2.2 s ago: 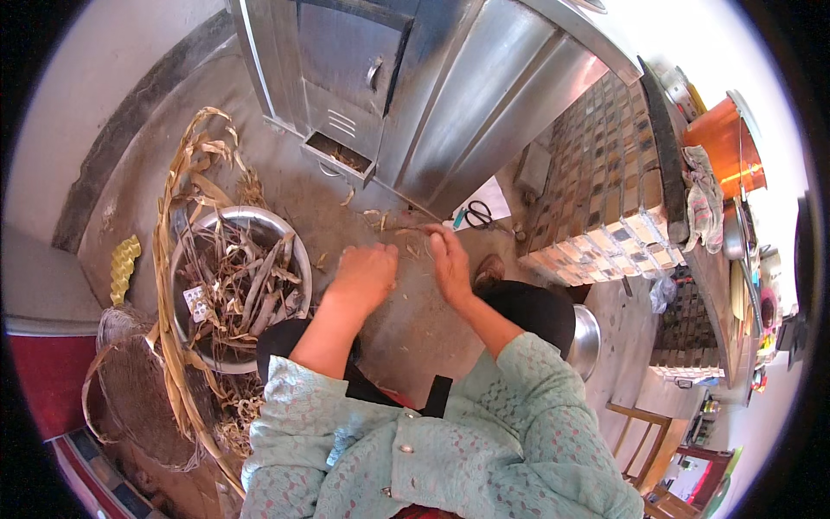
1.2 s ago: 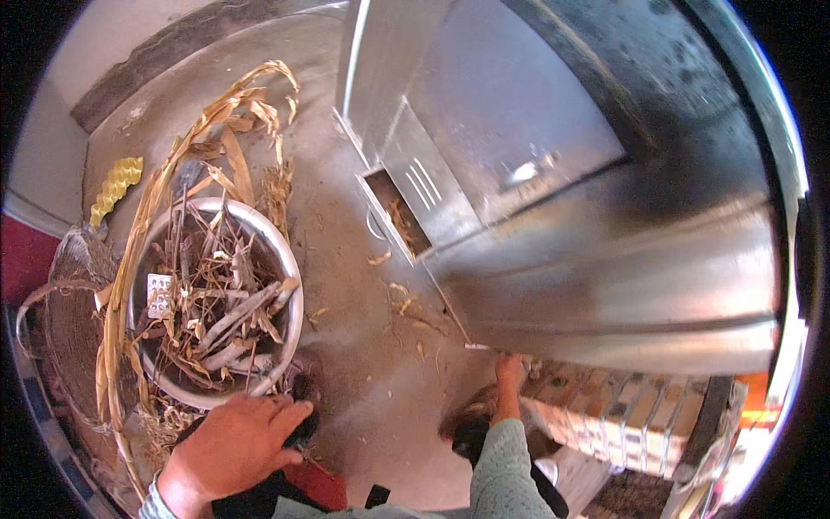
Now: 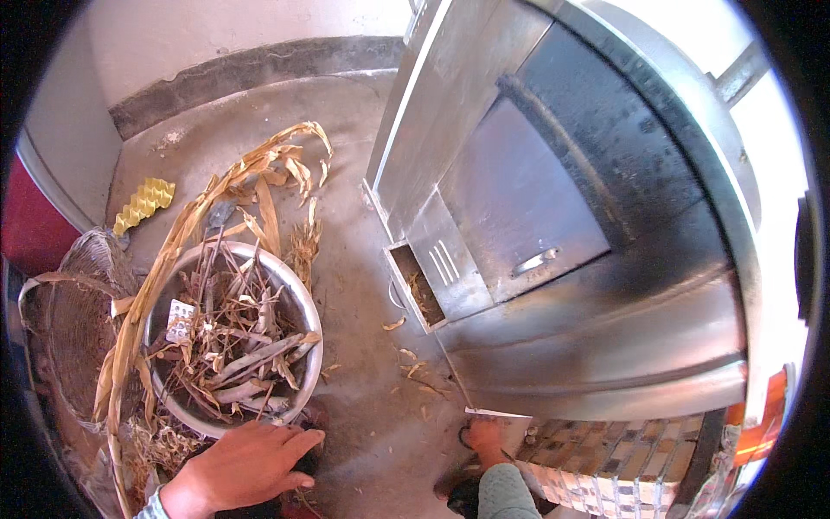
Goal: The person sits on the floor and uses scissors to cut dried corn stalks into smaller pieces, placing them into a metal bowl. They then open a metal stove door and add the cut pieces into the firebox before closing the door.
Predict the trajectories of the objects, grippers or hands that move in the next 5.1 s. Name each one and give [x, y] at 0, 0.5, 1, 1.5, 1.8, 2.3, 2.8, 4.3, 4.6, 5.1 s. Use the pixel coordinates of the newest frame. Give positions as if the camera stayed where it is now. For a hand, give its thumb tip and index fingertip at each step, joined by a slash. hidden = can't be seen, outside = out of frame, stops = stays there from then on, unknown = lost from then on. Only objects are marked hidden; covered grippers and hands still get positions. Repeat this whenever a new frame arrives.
black-handled scissors: [482, 441] [426, 468] [322, 513] [199, 515] outside outside [157, 514] [140, 444] [148, 448] [153, 440]
long dried corn stalk: [158, 272] [158, 272] [158, 272] [158, 272] [153, 383] [133, 355] [99, 344] [129, 376] [123, 372] [133, 358]
left hand: [314, 484]/[316, 438] [337, 480]/[338, 444] outside/[354, 500] [190, 505]/[206, 472] [131, 437]/[101, 422] [123, 452]/[104, 438] unknown
right hand: [469, 430]/[477, 420] [424, 464]/[421, 455] outside outside/[175, 485] outside/[157, 489] outside/[163, 489] [164, 506]/[158, 477] [124, 419]/[155, 428] [130, 419]/[160, 429] [134, 409]/[167, 415]

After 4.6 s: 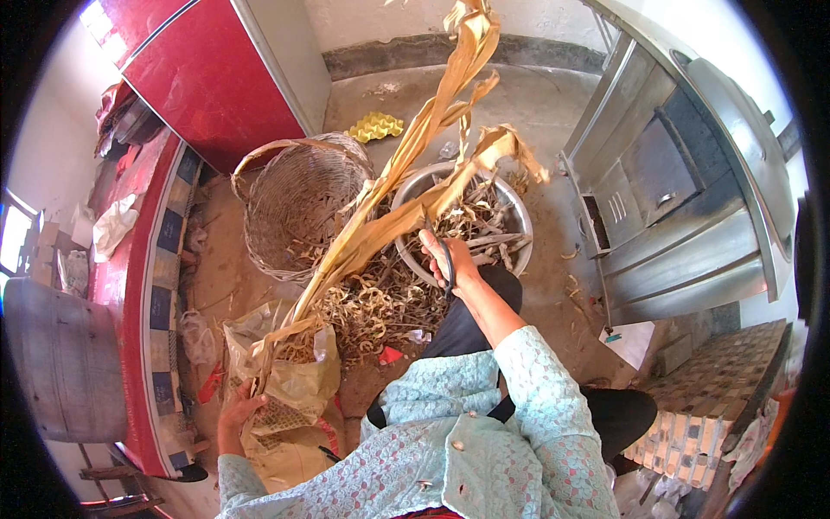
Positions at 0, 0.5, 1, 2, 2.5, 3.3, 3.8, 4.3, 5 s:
black-handled scissors: [438, 249] [439, 248] [434, 247] [439, 241] [442, 245] [418, 252] [428, 246] [425, 253] [430, 260]
long dried corn stalk: [353, 234] [363, 228] [353, 225] [363, 229] [351, 228] [370, 220] [390, 230] [393, 238] [385, 237]
left hand: [266, 396]/[265, 389] [256, 383]/[257, 380] [255, 377]/[257, 386] [253, 377]/[257, 388] [257, 366]/[259, 380] [297, 320]/[281, 327] [309, 324]/[294, 327] [305, 332]/[291, 337] [300, 327]/[286, 341]
right hand: [424, 231]/[426, 254] [434, 224]/[429, 250] [428, 230]/[417, 250] [442, 220]/[423, 246] [446, 221]/[428, 246] [429, 241]/[401, 255] [451, 222]/[406, 251] [437, 229]/[405, 261] [432, 235]/[414, 264]

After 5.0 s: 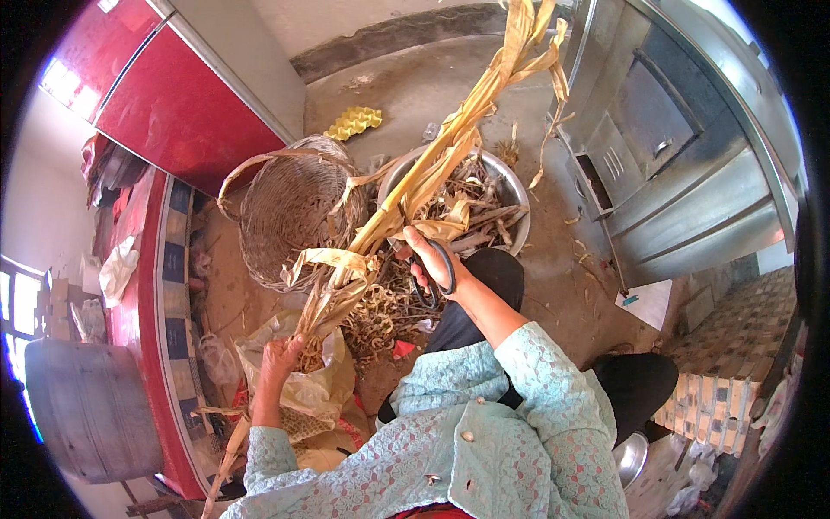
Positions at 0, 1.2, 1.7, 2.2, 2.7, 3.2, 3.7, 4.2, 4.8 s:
black-handled scissors: [415, 252] [406, 253] [402, 250] [419, 238] [434, 225] [417, 250] [374, 314] [405, 263] [447, 219]
long dried corn stalk: [372, 234] [365, 231] [351, 223] [346, 225] [393, 234] [384, 272] [376, 272] [340, 251] [355, 257]
left hand: [302, 338]/[293, 352] [299, 348]/[307, 369] [295, 347]/[307, 370] [296, 352]/[308, 374] [312, 360]/[312, 375] [313, 403]/[301, 394] [338, 384]/[323, 359] [308, 371]/[291, 366] [295, 408]/[282, 402]
right hand: [411, 227]/[401, 258] [406, 238]/[387, 263] [412, 230]/[384, 262] [420, 220]/[404, 244] [420, 212]/[418, 214] [396, 229]/[396, 238] [358, 298]/[351, 306] [389, 257]/[393, 259] [423, 199]/[432, 213]

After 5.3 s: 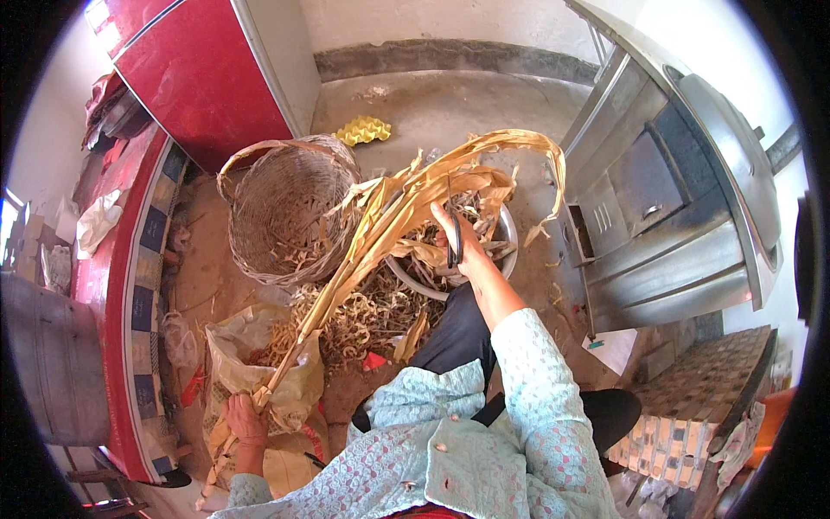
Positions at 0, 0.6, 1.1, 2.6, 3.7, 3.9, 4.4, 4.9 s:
black-handled scissors: [454, 231] [446, 234] [445, 232] [450, 223] [450, 224] [451, 223] [456, 227] [424, 245]
long dried corn stalk: [348, 270] [342, 270] [335, 275] [331, 283] [330, 289] [331, 291] [323, 287] [315, 282]
left hand: [263, 409]/[251, 401] [254, 408]/[244, 398] [251, 410]/[243, 401] [255, 408]/[243, 397] [254, 410]/[244, 395] [256, 411]/[247, 397] [255, 404]/[243, 392] [263, 374]/[250, 361]
right hand: [436, 203]/[440, 223] [433, 217]/[436, 238] [426, 217]/[432, 230] [447, 206]/[438, 230] [439, 206]/[437, 223] [441, 203]/[438, 224] [445, 206]/[440, 230] [407, 239]/[406, 243]

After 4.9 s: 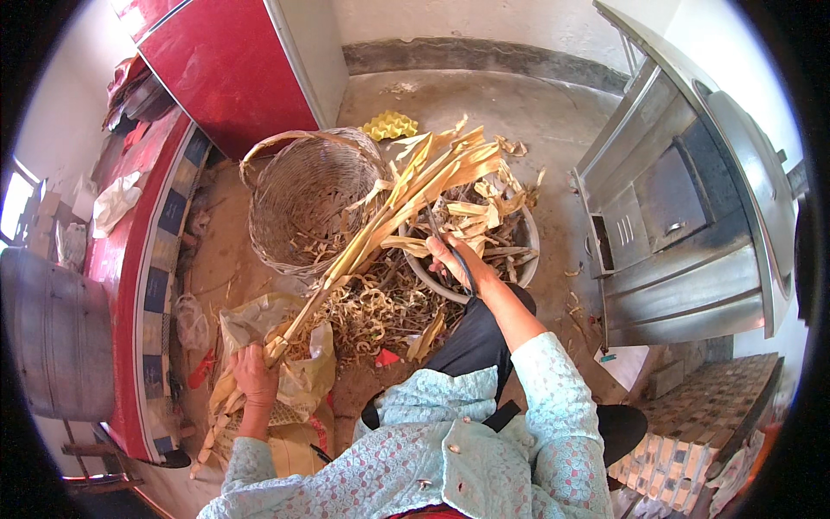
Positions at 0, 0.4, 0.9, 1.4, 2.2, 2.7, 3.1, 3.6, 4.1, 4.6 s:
long dried corn stalk: [335, 275] [356, 289] [357, 288] [350, 298] [344, 305] [349, 309] [343, 302] [331, 296] [321, 276] [342, 283]
left hand: [275, 363]/[262, 350] [289, 364]/[283, 354] [289, 369]/[282, 355] [285, 371]/[281, 344] [288, 368]/[285, 343] [292, 372]/[291, 356] [281, 362]/[279, 335] [278, 348]/[278, 318] [311, 292]/[315, 257] [345, 281]/[350, 252]
right hand: [431, 239]/[430, 243] [434, 229]/[436, 251] [436, 249]/[446, 262] [434, 260]/[449, 266] [435, 237]/[435, 250] [445, 231]/[443, 256] [437, 241]/[451, 266] [435, 246]/[448, 266] [424, 265]/[426, 258] [419, 258]/[424, 254]

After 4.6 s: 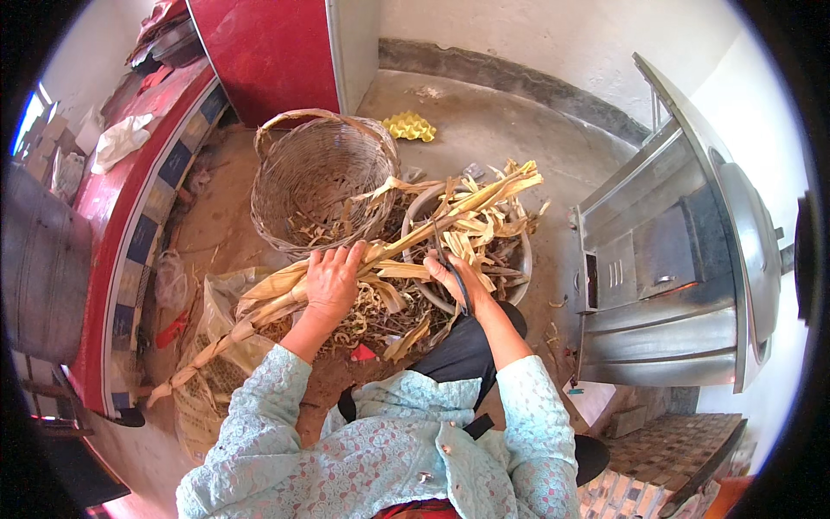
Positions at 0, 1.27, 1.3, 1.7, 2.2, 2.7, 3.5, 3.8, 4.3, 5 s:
black-handled scissors: [444, 259] [475, 255] [475, 253] [489, 244] [493, 246] [490, 239] [484, 263] [497, 253] [459, 271] [449, 276]
long dried corn stalk: [344, 269] [327, 270] [328, 266] [349, 262] [345, 271] [342, 266] [316, 281] [320, 276] [338, 248] [365, 257]
left hand: [347, 268]/[359, 240] [248, 326]/[235, 313] [246, 324]/[234, 313] [252, 322]/[241, 319] [247, 329]/[236, 326] [246, 325]/[236, 321] [238, 329]/[229, 328] [245, 324]/[236, 322] [285, 294]/[274, 290] [332, 277]/[323, 273]
right hand: [427, 260]/[429, 257] [460, 252]/[460, 261] [460, 251]/[461, 263] [478, 234]/[469, 249] [486, 236]/[476, 255] [473, 224]/[474, 248] [464, 261]/[469, 268] [479, 247]/[479, 261] [437, 273]/[442, 268] [432, 276]/[432, 264]

